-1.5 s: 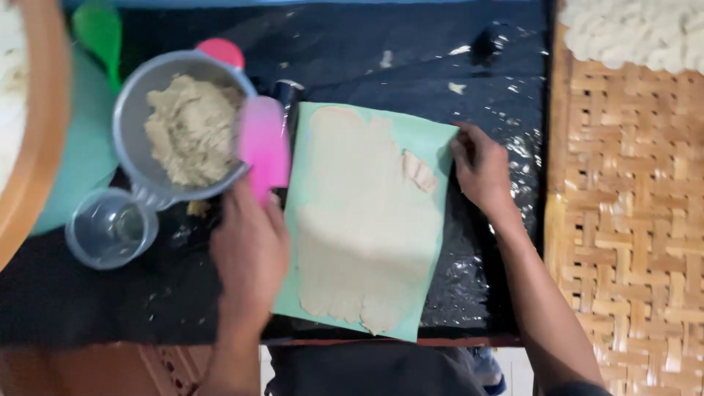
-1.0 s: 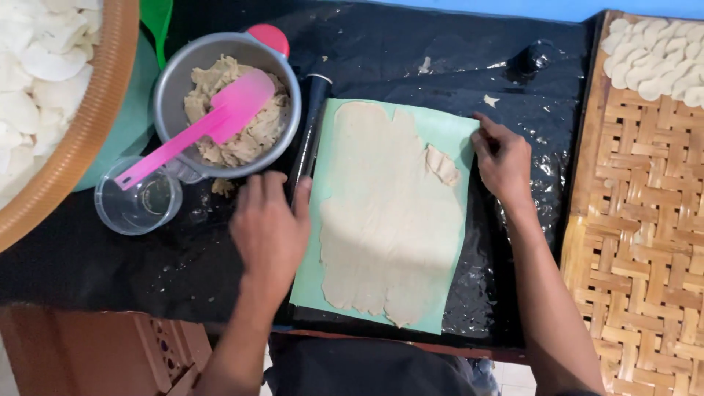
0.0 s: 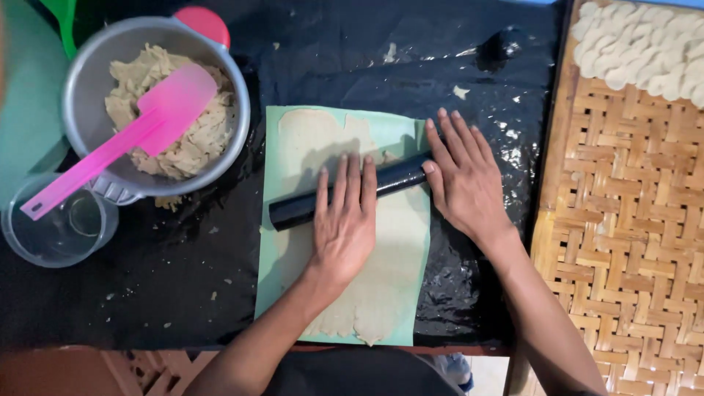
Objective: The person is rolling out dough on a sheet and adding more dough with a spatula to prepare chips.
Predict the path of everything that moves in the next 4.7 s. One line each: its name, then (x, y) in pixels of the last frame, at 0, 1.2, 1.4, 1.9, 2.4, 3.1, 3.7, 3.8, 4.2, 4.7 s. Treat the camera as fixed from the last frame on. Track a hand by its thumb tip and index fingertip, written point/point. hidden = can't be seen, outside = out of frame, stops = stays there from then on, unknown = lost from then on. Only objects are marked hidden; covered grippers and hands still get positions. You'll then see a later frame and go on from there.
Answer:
black rolling pin: (368, 186) (352, 162) (362, 187) (364, 162) (368, 188) (372, 160) (369, 181) (368, 173) (370, 146) (373, 161)
left hand: (366, 202)/(368, 160) (369, 181)/(357, 141) (376, 205)/(380, 168) (403, 164)/(385, 111) (368, 219)/(381, 178) (405, 140)/(389, 88) (371, 199)/(370, 159) (377, 188)/(368, 140) (395, 114)/(380, 64) (385, 183)/(375, 119)
right hand: (426, 161)/(429, 119) (435, 76)/(435, 91) (443, 152)/(443, 142) (434, 128)/(456, 86) (428, 203)/(457, 161) (440, 133)/(459, 93) (429, 190)/(456, 151) (430, 175)/(450, 137) (433, 102)/(447, 67) (430, 143)/(452, 107)

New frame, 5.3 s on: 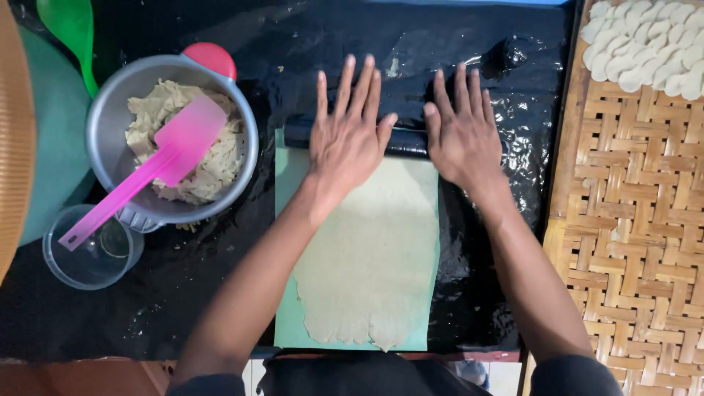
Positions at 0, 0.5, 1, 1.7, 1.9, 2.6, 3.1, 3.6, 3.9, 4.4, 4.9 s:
black rolling pin: (380, 140) (392, 105) (402, 111) (412, 106) (389, 117) (350, 108) (352, 110) (347, 116) (349, 117) (349, 110) (352, 113)
left hand: (394, 118)/(374, 72) (413, 52)/outside (385, 106)/(390, 78) (390, 65)/(350, 98) (356, 83)/(321, 128) (284, 108)/(291, 149) (287, 108)/(294, 148) (295, 108)/(293, 152) (298, 110)/(293, 152) (287, 106)/(291, 147) (287, 108)/(295, 150)
right hand: (431, 106)/(442, 70) (454, 39)/(460, 36) (522, 56)/(505, 62) (460, 124)/(474, 92) (440, 118)/(448, 100) (370, 138)/(361, 129) (368, 133)/(370, 115) (372, 143)/(370, 124) (346, 133)/(345, 115) (398, 135)/(394, 123) (388, 127)/(385, 116)

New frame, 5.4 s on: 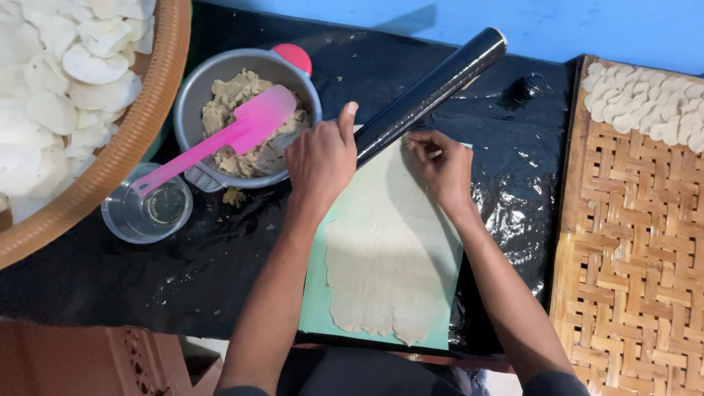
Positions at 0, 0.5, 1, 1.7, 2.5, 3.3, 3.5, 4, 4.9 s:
black rolling pin: (396, 119) (396, 119) (396, 119) (359, 131) (396, 180) (387, 182) (376, 176) (373, 168) (404, 168)
green sheet with flattened dough: (386, 239) (386, 239) (386, 239) (381, 246) (412, 271) stops
left hand: (351, 106)/(345, 147) (350, 105)/(344, 144) (348, 108)/(341, 150) (329, 200)/(319, 195) (371, 211)/(351, 186) (361, 216)/(345, 202) (355, 213)/(339, 201) (348, 208)/(334, 199) (386, 187)/(387, 155)
right hand: (415, 143)/(411, 135) (419, 146)/(419, 137) (448, 160)/(448, 142) (464, 171)/(461, 164) (498, 191)/(491, 180) (446, 166)/(440, 160) (437, 173)/(431, 167) (431, 188)/(423, 171) (466, 146)/(475, 130)

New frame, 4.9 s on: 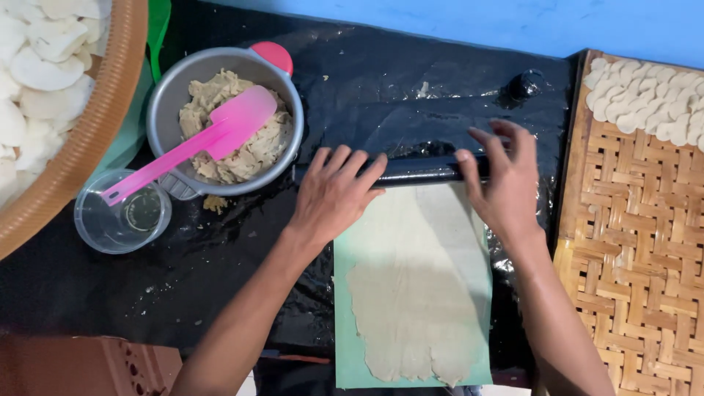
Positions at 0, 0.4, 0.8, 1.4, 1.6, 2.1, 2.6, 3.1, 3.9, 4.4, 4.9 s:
black rolling pin: (398, 172) (399, 169) (395, 203) (397, 174) (390, 196) (394, 180) (397, 168) (411, 152) (416, 131) (417, 130) (415, 118)
left hand: (379, 192)/(380, 158) (363, 189)/(385, 149) (368, 227)/(380, 195) (396, 161)/(377, 123) (393, 209)/(378, 161) (400, 172)/(377, 129) (405, 141)/(384, 99) (381, 160)/(379, 128) (376, 112)/(358, 118) (377, 106)/(360, 114) (378, 98)/(362, 107)
right hand: (466, 149)/(477, 131) (442, 166)/(469, 126) (443, 221)/(458, 187) (438, 155)/(454, 122) (433, 194)/(456, 154) (435, 163)/(452, 129) (437, 133)/(450, 102) (466, 72)/(469, 62) (460, 153)/(456, 142) (427, 161)/(416, 151) (428, 159)/(433, 149)

